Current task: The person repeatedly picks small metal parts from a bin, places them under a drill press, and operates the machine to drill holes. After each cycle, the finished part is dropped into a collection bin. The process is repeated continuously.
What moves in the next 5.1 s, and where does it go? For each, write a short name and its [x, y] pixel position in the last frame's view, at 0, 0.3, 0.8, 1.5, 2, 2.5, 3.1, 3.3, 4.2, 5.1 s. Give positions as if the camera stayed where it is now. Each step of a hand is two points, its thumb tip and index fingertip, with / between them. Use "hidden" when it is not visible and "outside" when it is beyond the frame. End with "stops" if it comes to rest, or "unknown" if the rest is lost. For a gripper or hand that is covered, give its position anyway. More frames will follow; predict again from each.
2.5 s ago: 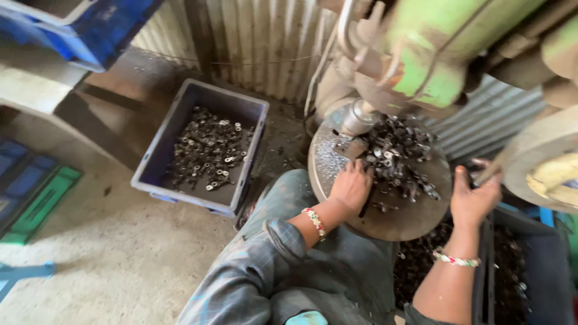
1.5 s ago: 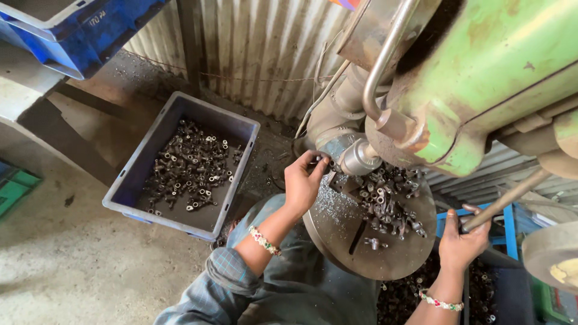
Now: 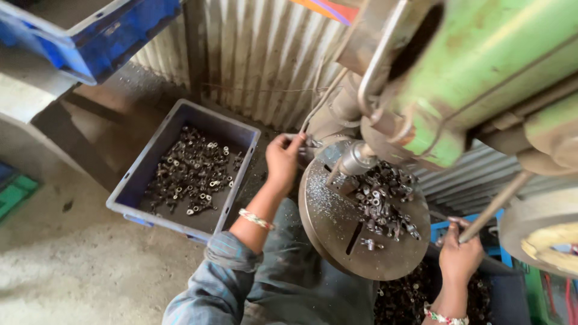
steel drill press feed lever: [493, 208] [487, 204] [490, 211] [482, 221] [477, 228] [491, 203] [489, 201] [490, 203] [492, 210] [488, 187]
small dark metal eye part: [309, 143] [322, 167] [326, 170] [328, 176] [327, 179] hidden hidden hidden hidden hidden
small dark metal eye part: hidden hidden hidden hidden hidden [329, 215] [322, 211] [305, 175] [326, 171] [320, 168]
left hand: [302, 138]/[305, 142] [318, 157]/[306, 168] [325, 162]/[316, 166] [332, 160]/[332, 167] [319, 174]/[319, 173] [336, 222]/[335, 217] [328, 219]/[325, 206] [314, 175]/[311, 169] [330, 174]/[322, 169] [317, 165]/[316, 162]
right hand: [453, 223]/[451, 219] [450, 222]/[447, 218] [450, 225]/[449, 220] [449, 145]/[450, 147] [452, 228]/[460, 226] [443, 218]/[458, 215] [443, 214]/[455, 211] [445, 215]/[459, 212] [448, 217]/[459, 217] [452, 179]/[454, 180]

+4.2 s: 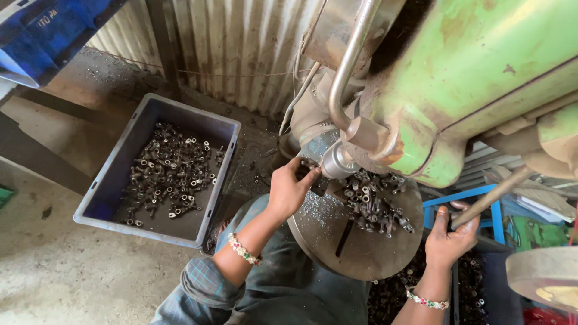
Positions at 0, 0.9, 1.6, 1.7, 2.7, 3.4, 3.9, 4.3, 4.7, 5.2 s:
steel drill press feed lever: [490, 199] [484, 174] [484, 198] [484, 195] [486, 194] [457, 215] [487, 194] [491, 199] [490, 198] [495, 196]
small dark metal eye part: hidden hidden hidden hidden hidden hidden [288, 179] [312, 166] stops
left hand: [317, 171]/[308, 166] [302, 162]/[302, 158] [309, 156]/[301, 163] [311, 158]/[307, 166] [219, 158]/[223, 162] [355, 217]/[369, 206] [291, 178]/[291, 172] [307, 166]/[309, 158] [311, 169]/[315, 160] [309, 169]/[314, 162]
right hand: [443, 207]/[455, 206] [447, 167]/[448, 167] [445, 210]/[443, 206] [445, 200]/[443, 196] [437, 220]/[450, 213] [434, 210]/[445, 209] [439, 212]/[453, 209] [442, 213]/[454, 211] [441, 208]/[452, 205] [445, 200]/[451, 195]

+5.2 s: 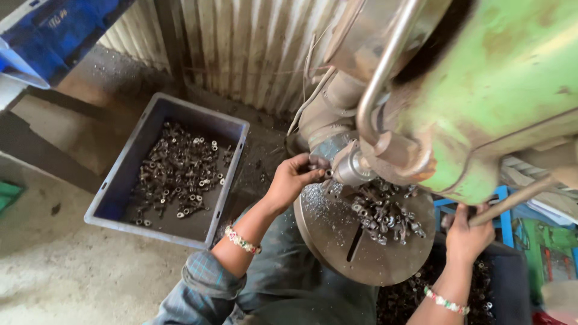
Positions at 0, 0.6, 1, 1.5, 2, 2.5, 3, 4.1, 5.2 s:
steel drill press feed lever: [510, 201] [504, 168] [502, 199] [502, 201] [507, 198] [512, 196] [499, 189] [506, 203] [509, 193]
left hand: [320, 172]/[326, 165] [321, 169]/[322, 164] [315, 155]/[310, 167] [323, 161]/[319, 170] [331, 154]/[326, 162] [250, 164]/[253, 162] [360, 219]/[355, 215] [322, 165]/[327, 162] [318, 156]/[319, 150]
right hand: [458, 204]/[464, 199] [462, 160]/[468, 151] [457, 213]/[456, 209] [458, 210]/[457, 206] [453, 124]/[460, 121] [458, 220]/[473, 220] [445, 209]/[462, 208] [453, 211]/[473, 211] [461, 221]/[457, 216]

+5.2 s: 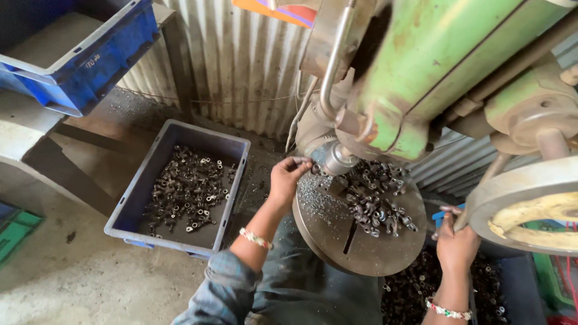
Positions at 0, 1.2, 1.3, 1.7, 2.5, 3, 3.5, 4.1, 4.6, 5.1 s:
steel drill press feed lever: [486, 182] hidden hidden [472, 191] [466, 215] [462, 210] [460, 212] [458, 214] [483, 199] [487, 197]
small dark metal eye part: [313, 168] [308, 167] [310, 167] [308, 175] [317, 175] [212, 147] hidden hidden hidden hidden
small dark metal eye part: hidden hidden hidden hidden hidden hidden hidden [348, 218] [306, 182] [318, 176]
left hand: [311, 162]/[312, 157] [303, 157]/[296, 164] [307, 157]/[300, 165] [311, 165]/[308, 169] [313, 166]/[310, 169] [205, 159]/[216, 156] [350, 231]/[360, 218] [353, 228]/[346, 209] [305, 181]/[303, 177] [314, 174]/[319, 171]
right hand: [449, 213]/[444, 208] [442, 211]/[444, 205] [441, 215]/[440, 207] [441, 206]/[438, 203] [444, 206]/[438, 207] [439, 209]/[439, 211] [425, 216]/[452, 204] [440, 211]/[442, 208] [447, 209]/[450, 210] [445, 210]/[450, 206]

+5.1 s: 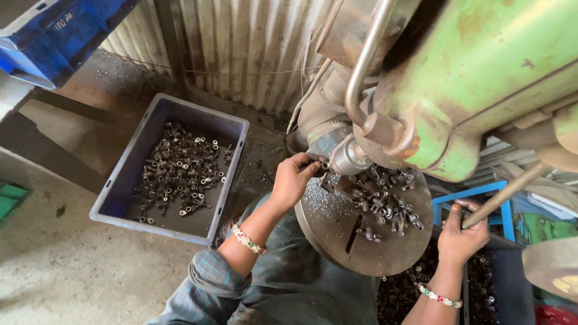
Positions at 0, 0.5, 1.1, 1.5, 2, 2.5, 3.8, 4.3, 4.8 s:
left hand: [319, 164]/[324, 161] [321, 163]/[322, 160] [314, 150]/[307, 160] [321, 155]/[317, 163] [330, 152]/[325, 160] [259, 148]/[253, 154] [362, 215]/[369, 197] [336, 192]/[334, 180] [305, 166]/[303, 154]
right hand: [454, 207]/[460, 203] [464, 117]/[463, 117] [454, 206]/[452, 201] [455, 204]/[454, 198] [446, 113]/[450, 110] [451, 200]/[449, 195] unknown

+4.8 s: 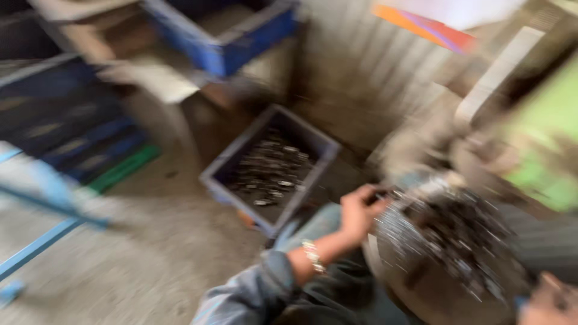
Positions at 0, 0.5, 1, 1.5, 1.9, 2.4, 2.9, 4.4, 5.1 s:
small dark metal eye part: [383, 194] [397, 198] [407, 205] [408, 205] [394, 190] [402, 194] [402, 202] [402, 200] hidden
left hand: [390, 200]/[390, 189] [397, 198]/[399, 190] [402, 199]/[407, 197] [406, 202]/[408, 202] [395, 182]/[396, 183] [402, 183]/[385, 189] [401, 189]/[384, 196] [395, 187]/[392, 190] [419, 267]/[425, 254]
right hand: [548, 275]/[552, 291] [550, 289]/[557, 307] [558, 304]/[567, 324] outside [569, 264]/[562, 259] [558, 303]/[554, 297] [560, 312]/[555, 304] [564, 297]/[554, 300] [542, 286]/[562, 291]

